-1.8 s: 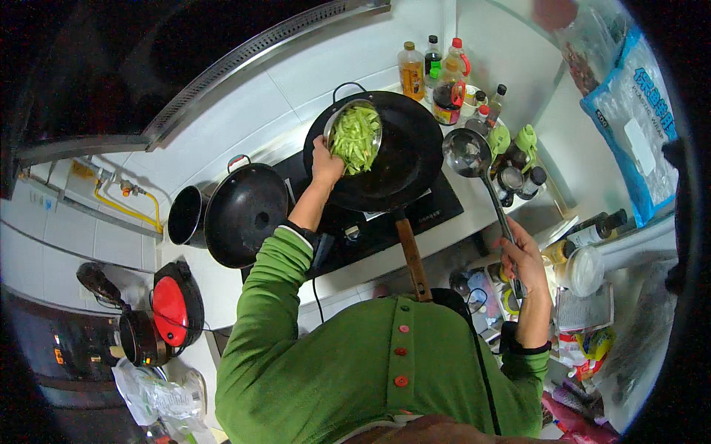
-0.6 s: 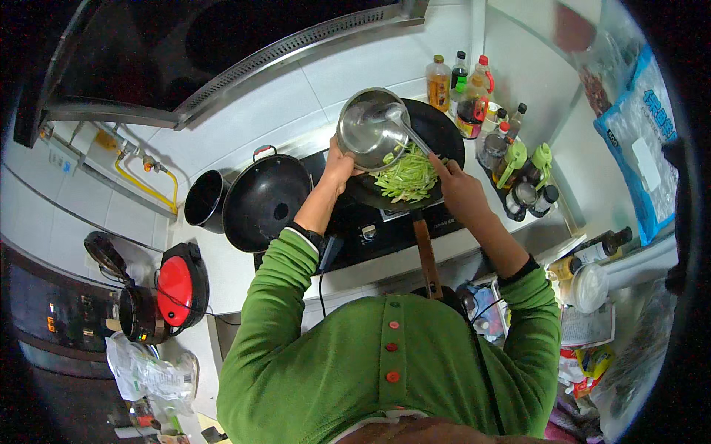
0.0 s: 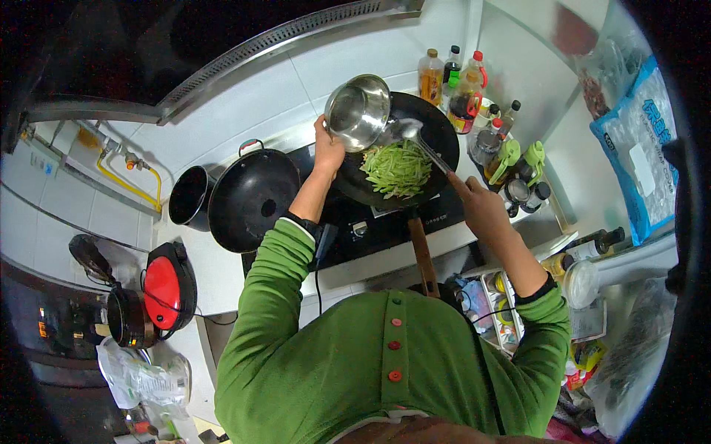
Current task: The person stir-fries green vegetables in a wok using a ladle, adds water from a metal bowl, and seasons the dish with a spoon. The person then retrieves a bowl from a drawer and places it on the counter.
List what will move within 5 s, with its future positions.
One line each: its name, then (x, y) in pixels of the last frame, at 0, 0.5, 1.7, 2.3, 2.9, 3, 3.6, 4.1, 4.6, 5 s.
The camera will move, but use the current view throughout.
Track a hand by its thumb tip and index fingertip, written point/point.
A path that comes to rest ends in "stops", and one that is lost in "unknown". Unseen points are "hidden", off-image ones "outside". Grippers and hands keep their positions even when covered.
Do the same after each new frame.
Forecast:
small steel bowl: (358, 112) (356, 120) (222, 288) (219, 268) stops
sliced green vegetables: (397, 169) (397, 169) (386, 166) (381, 156) (378, 170) (375, 170) (380, 150) (373, 167) (379, 151) (384, 161)
long metal ladle: (433, 157) (416, 159) (428, 154) (422, 139) (433, 153) (443, 164) (428, 129) (425, 182) (414, 117) (425, 166)
left hand: (337, 139)/(325, 116) (332, 145)/(321, 122) (234, 305)/(237, 299) (228, 282)/(237, 278) (376, 264)/(384, 260) (407, 260)/(413, 259) (436, 255)/(437, 264) stops
right hand: (470, 204)/(454, 174) (460, 196)/(435, 167) (453, 167)/(437, 152) (456, 167)/(441, 148) (484, 179)/(457, 158) (499, 191)/(471, 169) (434, 149)/(430, 145) (481, 201)/(460, 185) (423, 138)/(423, 132) (466, 178)/(452, 166)

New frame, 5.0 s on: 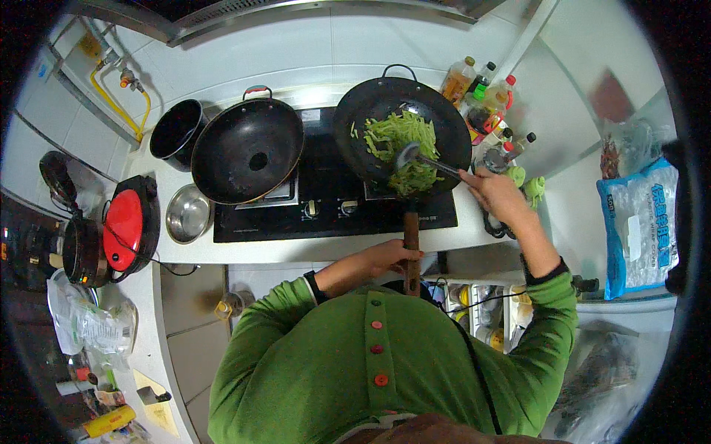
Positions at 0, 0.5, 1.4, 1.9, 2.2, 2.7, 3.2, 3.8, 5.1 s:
sliced green vegetables: (401, 147) (393, 133) (407, 156) (400, 145) (402, 162) (393, 138) (385, 146) (394, 141) (392, 142)
long metal ladle: (437, 164) (431, 134) (446, 157) (430, 138) (451, 164) (448, 128) (418, 146) (439, 131) (431, 179)
left hand: (422, 254)/(420, 258) (420, 255)/(417, 263) (419, 256)/(419, 258) (419, 254)/(418, 258) (419, 253)/(418, 258) (419, 254)/(418, 258) (420, 253)/(419, 259) (421, 253)/(418, 259) (302, 251)/(313, 255)
right hand: (474, 189)/(464, 172) (454, 157)/(451, 152) (470, 180)/(466, 170) (439, 154)/(439, 155) (483, 192)/(479, 179) (465, 157)/(464, 154) (435, 169)/(433, 175) (456, 156)/(456, 154) (451, 184)/(449, 175)

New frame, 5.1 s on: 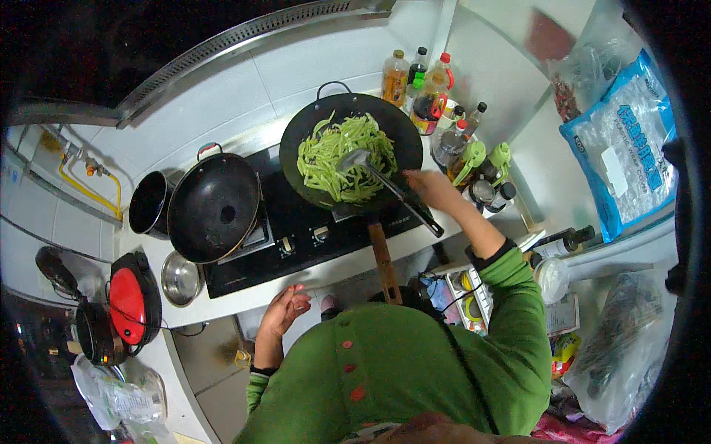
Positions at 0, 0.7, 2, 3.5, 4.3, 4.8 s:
soy sauce jug with red handle: (429, 107) (429, 107) (429, 107) (436, 132) (427, 120) (430, 77)
left hand: (289, 287)/(302, 287) (283, 324)/(292, 323) (282, 322)/(290, 321) (289, 316)/(296, 315) stops
right hand: (411, 182)/(407, 174) (433, 77)/(439, 73) (449, 104)/(451, 106) (410, 117)/(424, 110) (409, 96)/(422, 96) (438, 63)/(441, 65)

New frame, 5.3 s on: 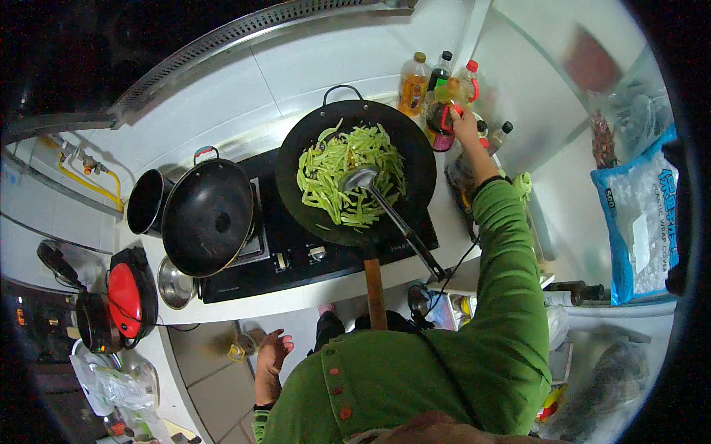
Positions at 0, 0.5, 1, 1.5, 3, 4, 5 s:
sliced green vegetables: (349, 174) (349, 174) (349, 174) (349, 174) (349, 174) (351, 201) (346, 198)
long metal ladle: (391, 212) (391, 212) (391, 212) (391, 212) (389, 204) (409, 222) (408, 210)
left hand: (273, 332)/(282, 330) (272, 330)/(279, 329) (274, 335)/(282, 333) (276, 333)/(284, 331) (383, 280)/(383, 281) (393, 286)/(402, 286) (396, 289)/(400, 290)
right hand: (449, 109)/(452, 106) (467, 118)/(474, 116) (452, 81)/(457, 78) (456, 83)/(456, 76) (424, 248)/(421, 217) (475, 256)/(462, 230) (468, 237)/(457, 215)

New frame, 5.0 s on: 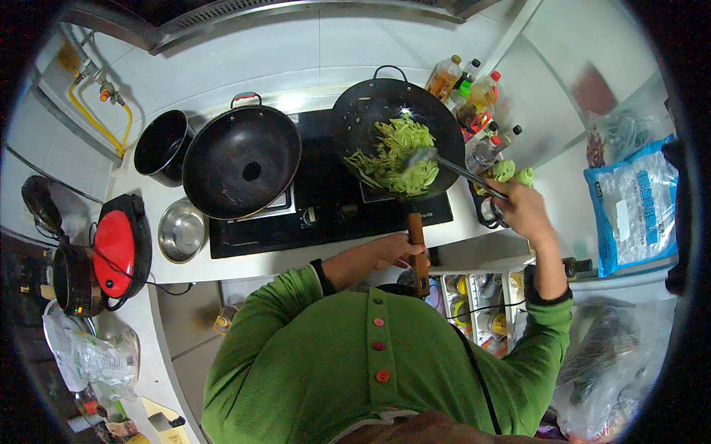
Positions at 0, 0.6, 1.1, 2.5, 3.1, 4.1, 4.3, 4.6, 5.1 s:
sliced green vegetables: (398, 157) (389, 144) (390, 159) (383, 142) (383, 156) (385, 150) (399, 156) (402, 156) (394, 138)
long metal ladle: (457, 170) (431, 139) (431, 187) (433, 142) (428, 157) (406, 144) (424, 167) (458, 192) (478, 182)
right hand: (497, 201)/(489, 183) (440, 165)/(439, 161) (464, 214)/(458, 195) (464, 173)/(459, 158) (459, 188)/(453, 173) (429, 174)/(424, 157) (469, 198)/(457, 178) (502, 222)/(492, 205) (522, 203)/(511, 187)

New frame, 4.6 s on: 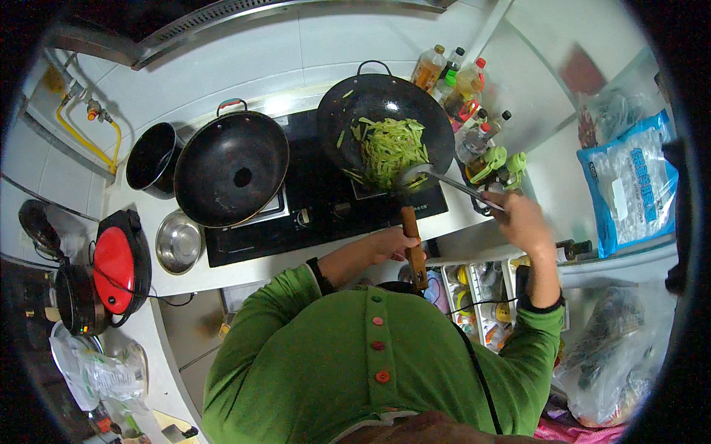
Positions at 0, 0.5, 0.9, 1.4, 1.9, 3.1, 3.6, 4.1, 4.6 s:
sliced green vegetables: (390, 151) (381, 133) (377, 132) (368, 139) (369, 152) (384, 140) (379, 130) (373, 151) (375, 141)
long metal ladle: (451, 182) (470, 170) (438, 129) (404, 150) (420, 178) (463, 171) (441, 123) (417, 152) (420, 136)
right hand: (496, 210)/(485, 193) (515, 189)/(503, 174) (469, 165)/(463, 148) (427, 174)/(420, 170) (460, 207)/(451, 190) (505, 204)/(492, 184) (457, 157)/(455, 146) (455, 187)/(446, 168) (443, 167)/(439, 153)

